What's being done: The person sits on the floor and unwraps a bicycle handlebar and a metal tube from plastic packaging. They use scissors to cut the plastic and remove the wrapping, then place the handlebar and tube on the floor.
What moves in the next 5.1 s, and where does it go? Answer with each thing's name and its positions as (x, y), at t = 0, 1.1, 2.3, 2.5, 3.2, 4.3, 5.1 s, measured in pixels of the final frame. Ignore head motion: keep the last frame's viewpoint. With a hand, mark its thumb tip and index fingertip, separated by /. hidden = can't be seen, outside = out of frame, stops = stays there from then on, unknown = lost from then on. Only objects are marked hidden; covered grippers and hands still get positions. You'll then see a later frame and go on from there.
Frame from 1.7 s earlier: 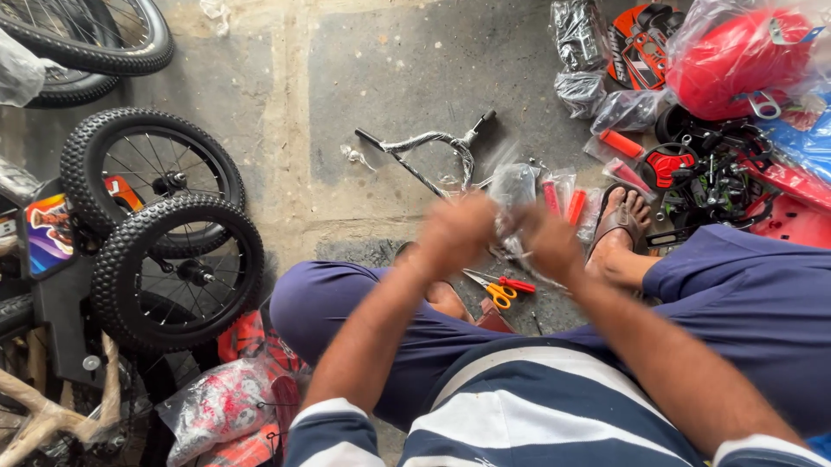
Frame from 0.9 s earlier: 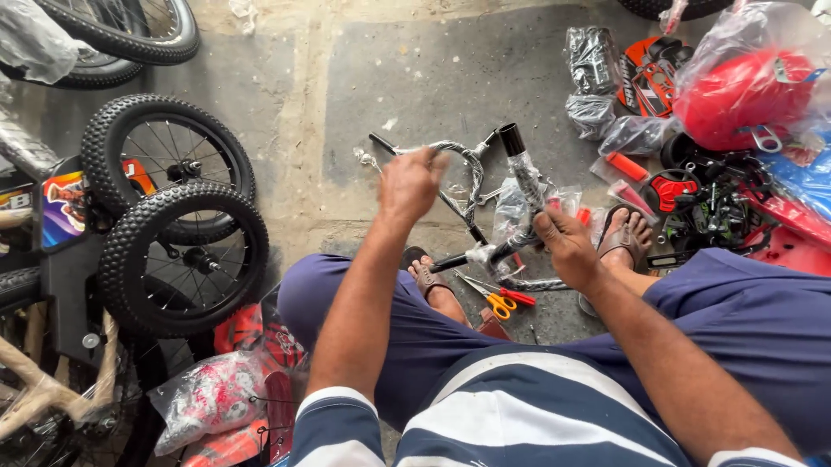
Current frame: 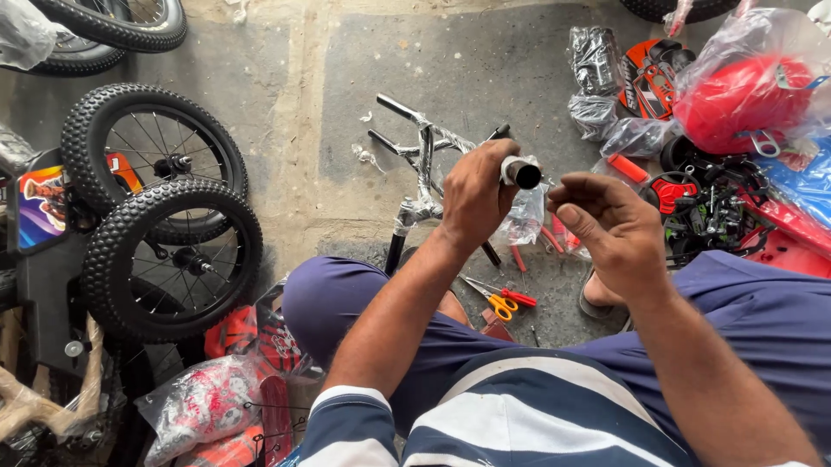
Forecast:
black handlebar with stem, partly wrapped in plastic: (448, 175) (440, 202) (517, 187) (501, 186) (500, 199) (499, 202) (522, 226)
left hand: (528, 167)/(513, 144) (515, 175)/(517, 159) (518, 196)/(518, 173) (513, 193)/(510, 163) (515, 199)/(518, 153) (517, 201)/(516, 153) (530, 232)/(539, 167)
right hand: (566, 211)/(568, 181) (553, 190)/(577, 163) (537, 196)/(547, 194) (551, 185)/(555, 173) (527, 204)/(520, 205) (529, 208)/(521, 185) (539, 208)/(539, 194)

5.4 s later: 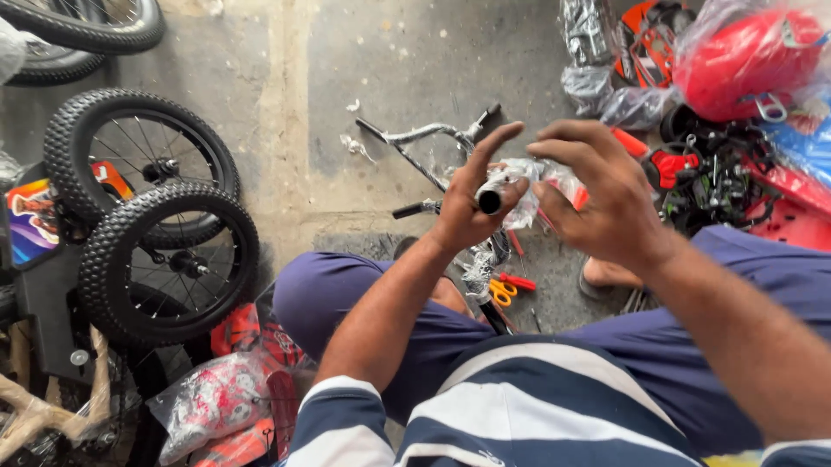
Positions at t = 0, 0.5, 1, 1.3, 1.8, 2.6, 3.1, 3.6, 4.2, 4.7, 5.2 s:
black handlebar with stem, partly wrapped in plastic: (491, 214) (482, 163) (510, 168) (554, 178) (557, 215) (554, 230) (499, 235) (488, 207) (478, 213) (476, 223) (458, 230)
left hand: (517, 185)/(508, 127) (517, 149)/(448, 102) (551, 164)/(492, 117) (573, 223)/(577, 126) (585, 247)/(570, 224) (520, 213)/(530, 184) (501, 200)/(481, 196) (513, 213)/(505, 180) (495, 229)/(482, 198) (488, 236)/(479, 223) (484, 233)/(466, 219)
right hand: (544, 190)/(545, 155) (504, 215)/(518, 174) (507, 202)/(514, 179) (525, 232)/(524, 199) (514, 259)/(519, 241) (496, 193)/(512, 192) (481, 248)/(487, 239) (482, 235)/(468, 212) (511, 213)/(503, 209) (504, 228)/(507, 228) (507, 206)/(503, 201)

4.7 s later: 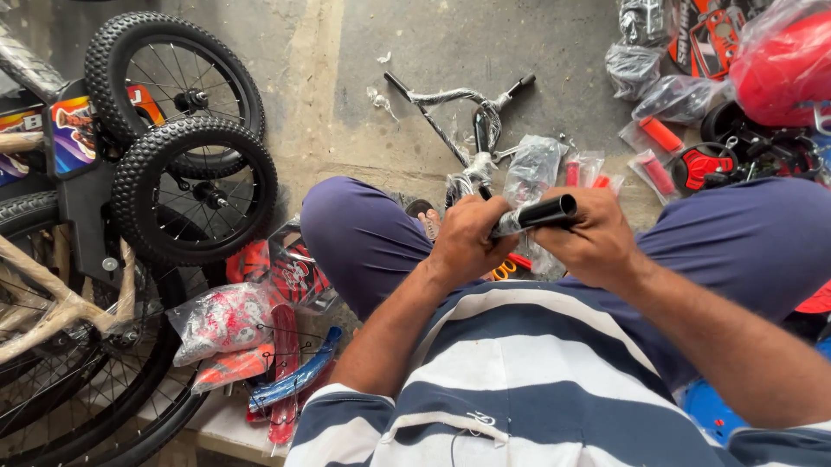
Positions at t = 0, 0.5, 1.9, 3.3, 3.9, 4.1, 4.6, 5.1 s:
black handlebar with stem, partly wrapped in plastic: (504, 221) (484, 225) (482, 215) (478, 217) (448, 189) (423, 179) (492, 149) (623, 202)
left hand: (515, 235)/(508, 221) (511, 233)/(494, 216) (496, 229)/(485, 207) (491, 207)/(487, 186) (462, 173)/(446, 165) (435, 156)/(425, 156) (530, 152)/(509, 150) (623, 159)/(634, 81)
right hand: (533, 231)/(536, 231) (540, 208)/(537, 201) (500, 221)/(504, 207) (510, 225)/(505, 212) (541, 98)/(559, 16) (511, 159)/(523, 90) (523, 201)/(516, 155) (665, 162)/(595, 184)

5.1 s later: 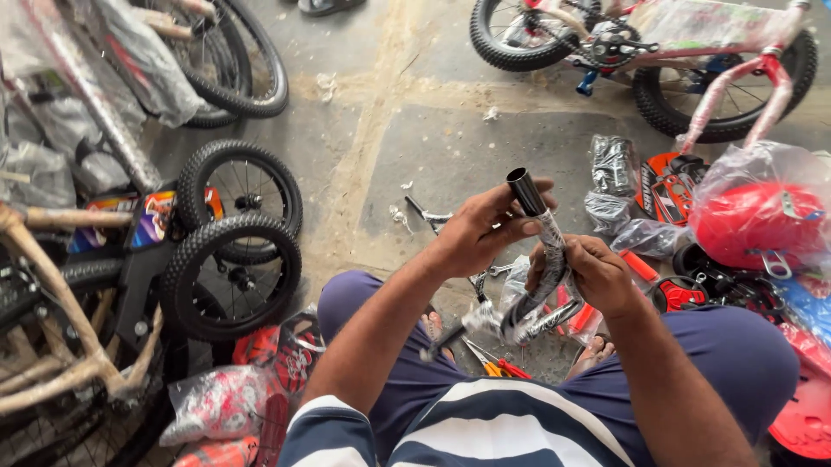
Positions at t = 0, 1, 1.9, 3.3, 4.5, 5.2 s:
black handlebar with stem, partly wrapped in plastic: (551, 266) (530, 273) (514, 268) (466, 281) stops
left hand: (537, 225)/(544, 182) (507, 233)/(508, 220) (484, 234)/(480, 235) (416, 249)/(428, 251) (429, 266)/(421, 267) (433, 255)/(429, 245)
right hand: (580, 243)/(539, 260) (537, 261)/(514, 270) (517, 268)/(505, 270) (461, 274)/(457, 280) (450, 265)/(459, 272) (452, 270)/(458, 264)

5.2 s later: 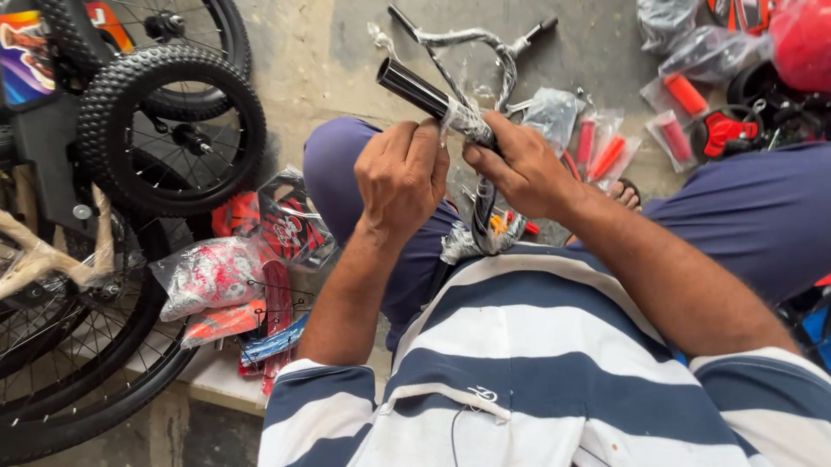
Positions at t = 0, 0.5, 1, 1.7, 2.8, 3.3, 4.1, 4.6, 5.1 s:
black handlebar with stem, partly wrapped in plastic: (484, 175) (507, 171) (570, 126) (554, 181) (542, 167) (501, 63) (497, 93) (474, 88) (460, 107)
orange-handled scissors: (499, 224) (499, 224) (499, 224) (499, 224) (499, 224) (499, 224) (499, 234) (525, 217) (527, 236)
left hand: (439, 136)/(433, 121) (512, 152)/(539, 94) (570, 136)/(594, 86) (564, 201)/(581, 156) (549, 189)/(559, 141) (506, 84)/(484, 48) (458, 61)/(454, 46) (455, 76)/(441, 39) (424, 44)/(448, 27)
right hand: (467, 153)/(471, 138) (490, 141)/(482, 120) (689, 152)/(669, 92) (609, 192)/(584, 187) (567, 193)/(570, 190) (614, 125)/(626, 119) (505, 252)/(510, 249) (525, 234)/(525, 236) (549, 237)/(538, 218)

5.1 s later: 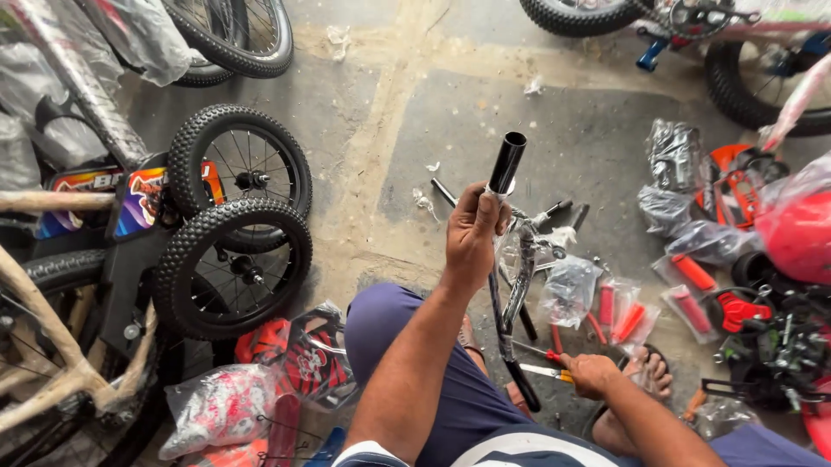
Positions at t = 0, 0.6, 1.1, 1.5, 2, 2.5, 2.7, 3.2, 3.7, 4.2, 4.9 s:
black handlebar with stem, partly wrapped in plastic: (509, 246) (533, 290) (552, 314) (561, 288) (584, 298) (657, 319) (667, 377) (691, 429) (579, 301) (576, 280) (595, 336)
orange-handled scissors: (553, 374) (670, 391) (631, 357) (628, 348) (629, 358) (704, 373) (741, 392) (736, 462) (680, 466) outside (706, 413)
left hand: (486, 199)/(504, 190) (531, 231)/(561, 245) (569, 301)/(576, 273) (588, 301)/(576, 266) (617, 314)/(608, 293) (684, 348)/(689, 324) (690, 415)/(723, 390) outside/(695, 444) (676, 351)/(690, 348) (656, 345)/(647, 350) (665, 394)/(668, 374)
right hand: (573, 379)/(561, 358) (664, 388)/(654, 340) (656, 378)/(649, 308) (652, 377)/(647, 289) (660, 382)/(648, 298) (710, 374)/(729, 311) (766, 369)/(734, 328) (798, 362)/(739, 367) (645, 460)/(666, 412) (695, 456)/(646, 459) (709, 395)/(728, 374)

